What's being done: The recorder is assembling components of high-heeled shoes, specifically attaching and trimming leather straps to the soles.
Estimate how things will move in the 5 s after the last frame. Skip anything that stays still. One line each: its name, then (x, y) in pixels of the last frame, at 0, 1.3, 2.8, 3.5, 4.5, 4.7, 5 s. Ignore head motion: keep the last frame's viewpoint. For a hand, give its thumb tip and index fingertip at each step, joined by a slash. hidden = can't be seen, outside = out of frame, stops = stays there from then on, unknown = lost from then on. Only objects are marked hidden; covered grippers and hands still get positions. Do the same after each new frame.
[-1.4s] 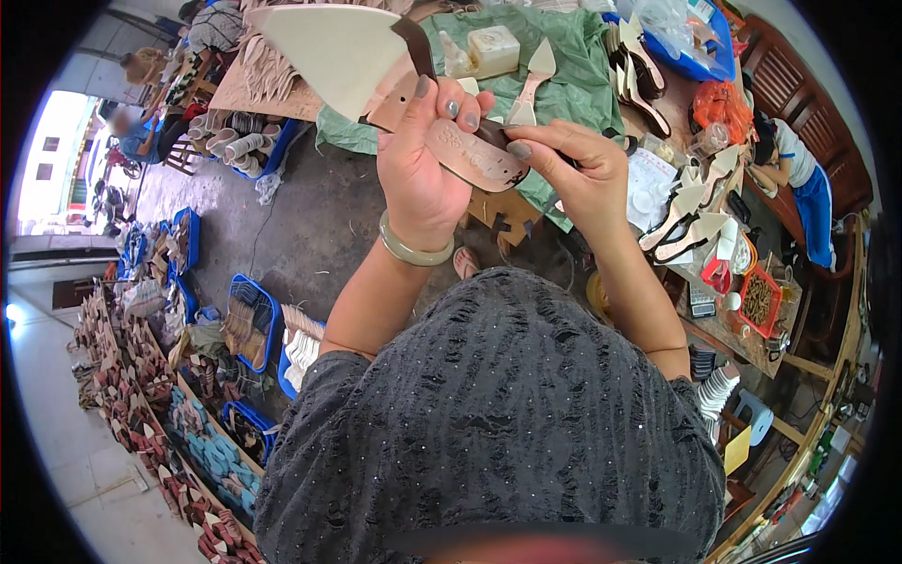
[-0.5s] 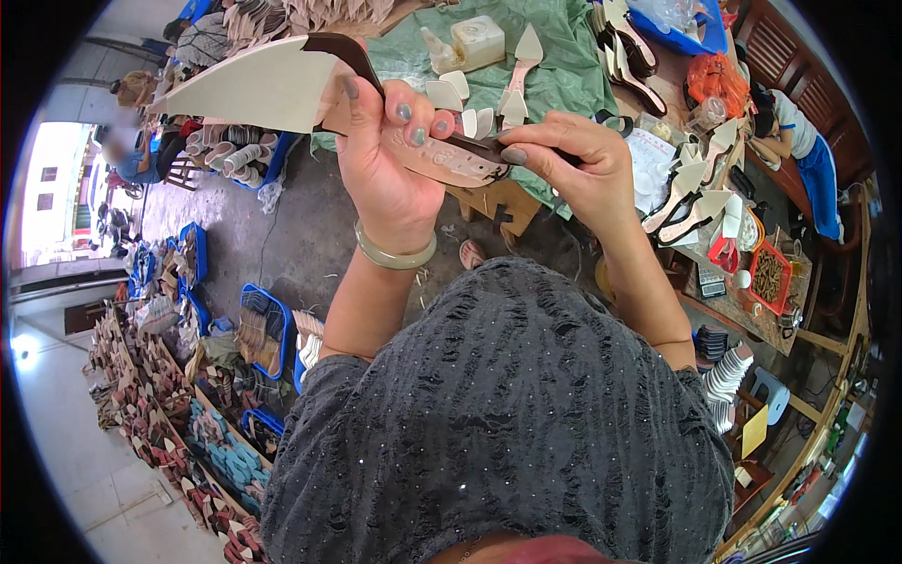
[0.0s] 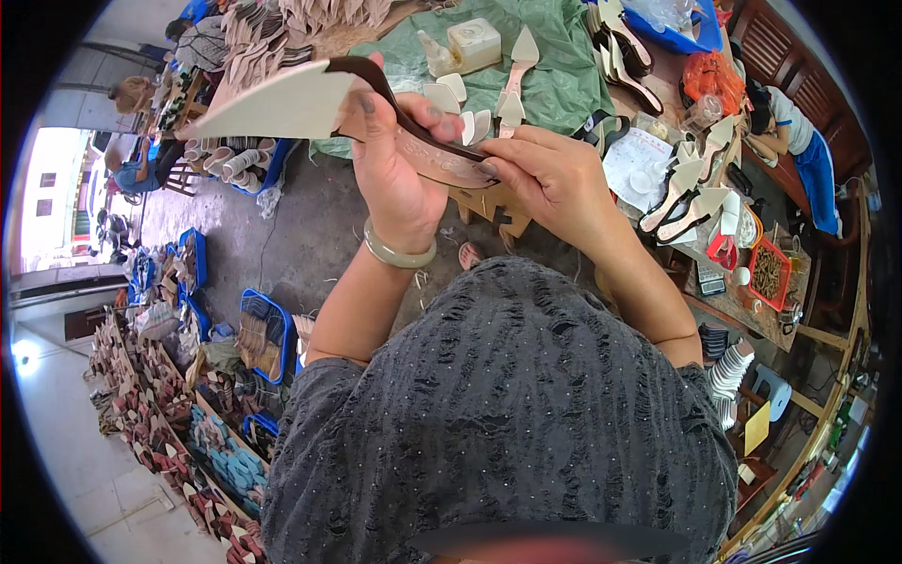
pointed insole with brown edge strip: (369, 116) (470, 172) (429, 158) (433, 161) (462, 142) (481, 147) (483, 165)
left hand: (358, 100)/(383, 58) (504, 134)/(517, 142) (385, 103)/(373, 64) (444, 139)/(457, 136) (492, 126)/(501, 127) (507, 137)/(512, 140) (523, 162)/(519, 153)
right hand: (490, 165)/(488, 150) (535, 99)/(529, 78) (466, 154)/(464, 134) (486, 139)/(477, 131) (532, 161)/(527, 155) (525, 165)/(525, 158) (516, 165)/(512, 164)

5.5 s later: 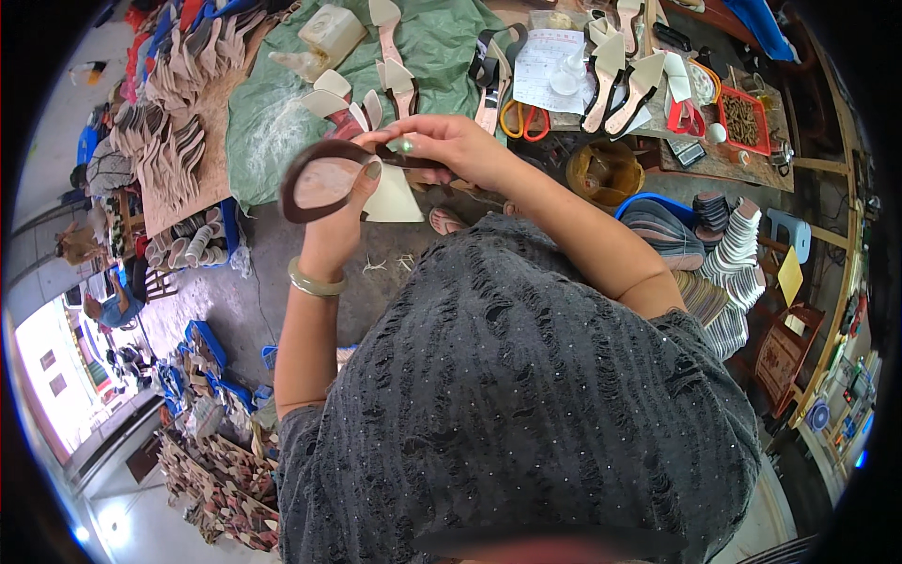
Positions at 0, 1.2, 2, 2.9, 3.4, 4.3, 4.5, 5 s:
pointed insole with brown edge strip: (359, 180) (391, 132) (376, 131) (416, 164) (401, 160) (410, 144) (413, 150) (418, 145)
yellow-handled scissors: (513, 117) (513, 117) (524, 134) (457, 185) (450, 168) (515, 130) (513, 129) (510, 112)
left hand: (382, 166)/(390, 138) (391, 137)/(385, 116) (386, 123)/(393, 117) (403, 163)/(395, 134) (394, 165)/(398, 138) (424, 145)/(431, 141) (430, 153)/(434, 148) (434, 148)/(435, 140)
right hand: (402, 151)/(387, 148) (521, 132)/(530, 124) (531, 151)/(549, 128) (432, 187)/(442, 164) (436, 180)/(447, 168) (513, 139)/(538, 117) (514, 140)/(534, 120) (486, 128)/(485, 136)

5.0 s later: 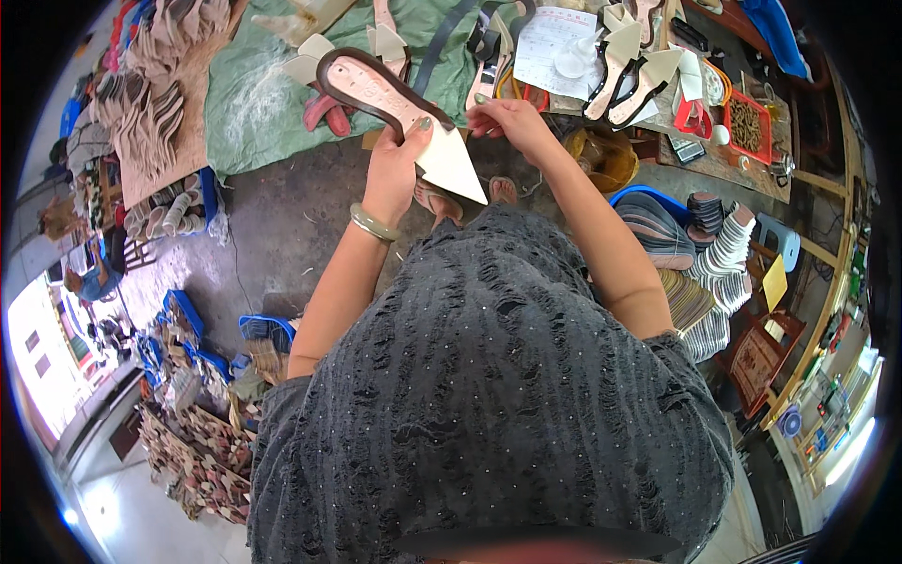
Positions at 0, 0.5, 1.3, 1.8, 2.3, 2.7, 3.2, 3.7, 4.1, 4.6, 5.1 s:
pointed insole with brown edge strip: (409, 120) (418, 143) (440, 102) (426, 76) (466, 87) (481, 87) (485, 62) (438, 16) (489, 16) (499, 17) (514, 15)
stack of brown-edged insoles: (390, 54) (390, 54) (390, 54) (390, 54) (390, 54) (400, 62) (398, 45) (384, 14) (444, 6) (471, 1) (474, 6)
left hand: (426, 125)/(428, 115) (323, 98)/(404, 64) (413, 137)/(410, 136) (429, 111)/(446, 110) (411, 116)/(413, 113) (418, 102)/(397, 104) (415, 89)/(399, 80) (385, 42)/(425, 35) (444, 37)/(479, 31) (463, 35)/(502, 34) (476, 38)/(503, 33)
right hand: (485, 105)/(481, 114) (449, 147)/(455, 173) (516, 96)/(501, 90) (446, 145)/(441, 127) (459, 140)/(457, 135) (474, 143)/(472, 140) (484, 118)/(483, 113) (465, 78)/(453, 72) (509, 85)/(499, 76) (531, 77)/(531, 65) (506, 93)/(536, 54)

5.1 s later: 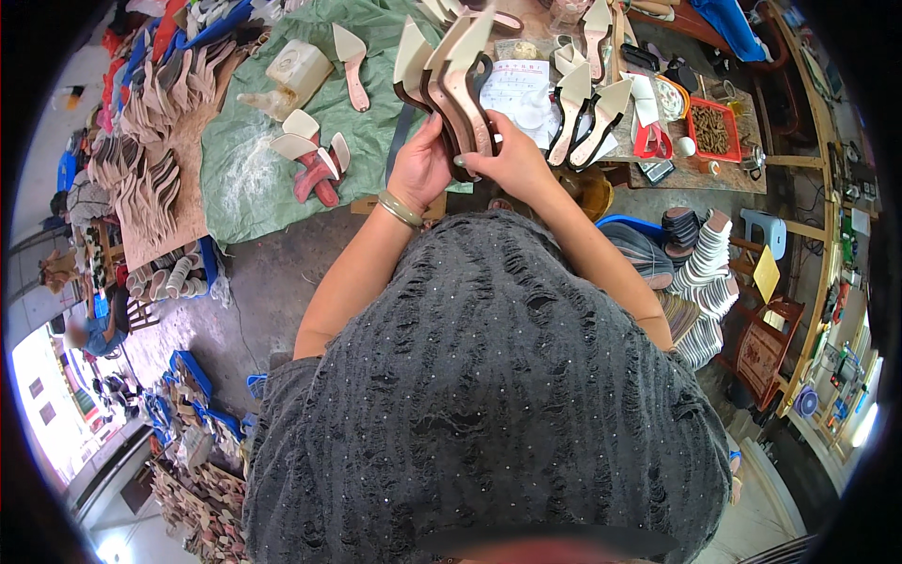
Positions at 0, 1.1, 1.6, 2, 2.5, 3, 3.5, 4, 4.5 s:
pointed insole with brown edge strip: (462, 85) (464, 82) (442, 80) (484, 70) (394, 115) (352, 165) (361, 184) (375, 181) (376, 181)
stack of brown-edged insoles: (423, 90) (404, 85) (401, 81) (410, 97) (380, 129) (323, 185) (323, 204) stops
left hand: (432, 113)/(456, 102) (415, 104)/(446, 90) (423, 110)/(440, 94) (407, 103)/(430, 98) (367, 135)/(406, 117) (335, 189)/(361, 172) (334, 203)/(362, 186) (345, 199)/(378, 180) (353, 204)/(381, 188)
right hand: (464, 161)/(488, 117) (458, 152)/(485, 104) (451, 157)/(472, 111) (471, 140)/(496, 106) (424, 188)/(434, 134) (386, 221)/(384, 191) (408, 213)/(406, 208) (462, 106)/(465, 85) (486, 33)/(497, 19)

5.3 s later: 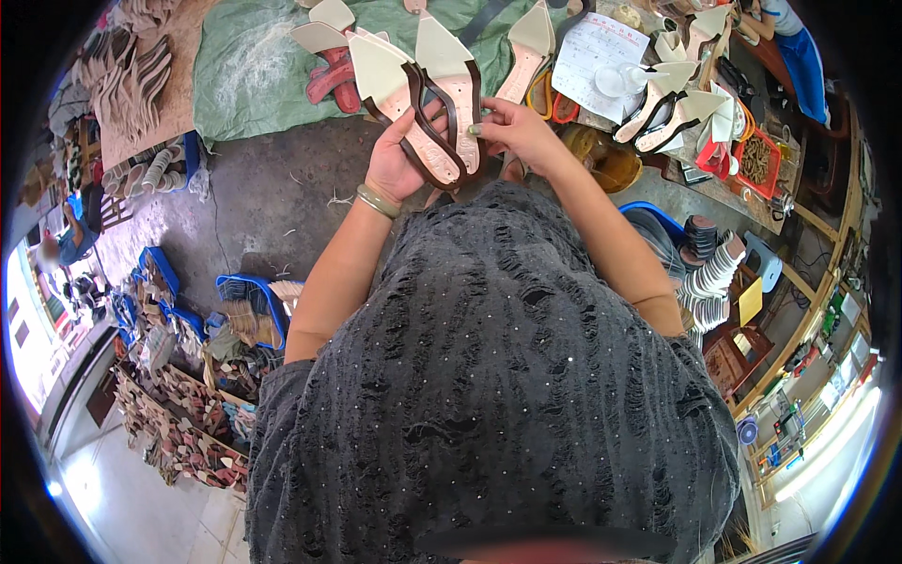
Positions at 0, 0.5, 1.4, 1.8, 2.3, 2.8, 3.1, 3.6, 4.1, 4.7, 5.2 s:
pointed insole with brown edge strip: (454, 92) (472, 76) (485, 71) (486, 69) (483, 61) stops
stack of brown-edged insoles: (402, 110) (389, 106) (403, 101) (420, 87) (434, 52) (429, 50) (434, 50) (434, 46) (443, 49) stops
left hand: (408, 108)/(448, 102) (397, 103)/(436, 90) (376, 98)/(430, 100) (414, 92)/(424, 95) (418, 66)/(400, 56) (414, 64)/(403, 52) (413, 68)/(402, 52) (426, 77)/(412, 56) (477, 102)/(465, 80) (463, 106)/(447, 83) (428, 150)/(411, 131)
right hand: (478, 122)/(472, 106) (491, 107)/(488, 85) (501, 104)/(501, 84) (489, 99)/(493, 82) (484, 97)/(492, 83) (501, 140)/(493, 134) (505, 140)/(497, 135) (514, 154)/(508, 149) (527, 160)/(522, 154) (656, 122)/(642, 119) (676, 48)/(686, 58)

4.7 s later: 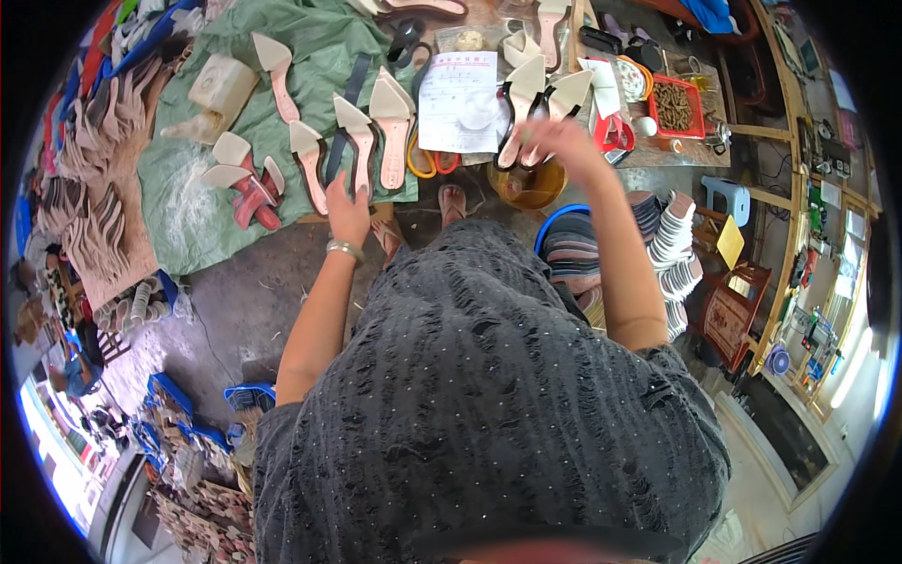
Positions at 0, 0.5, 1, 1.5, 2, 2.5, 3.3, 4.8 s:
pointed insole with dark edge strip: (551, 24) (556, 19) outside (395, 135) (404, 157) (448, 138) (276, 171) (123, 330)
left hand: (363, 188)/(344, 172) (338, 242)/(322, 230) (321, 181)/(317, 161) (353, 98)/(395, 97) (404, 109)/(433, 104) (429, 75)/(459, 99) (222, 150)/(273, 129) (109, 366)/(106, 344)
right hand: (527, 135)/(517, 137) (552, 42)/(565, 46) (607, 14)/(615, 11) (432, 126)/(432, 109) (441, 186)/(440, 143) (501, 146)/(507, 150) (368, 193)/(378, 170) (248, 331)/(237, 300)

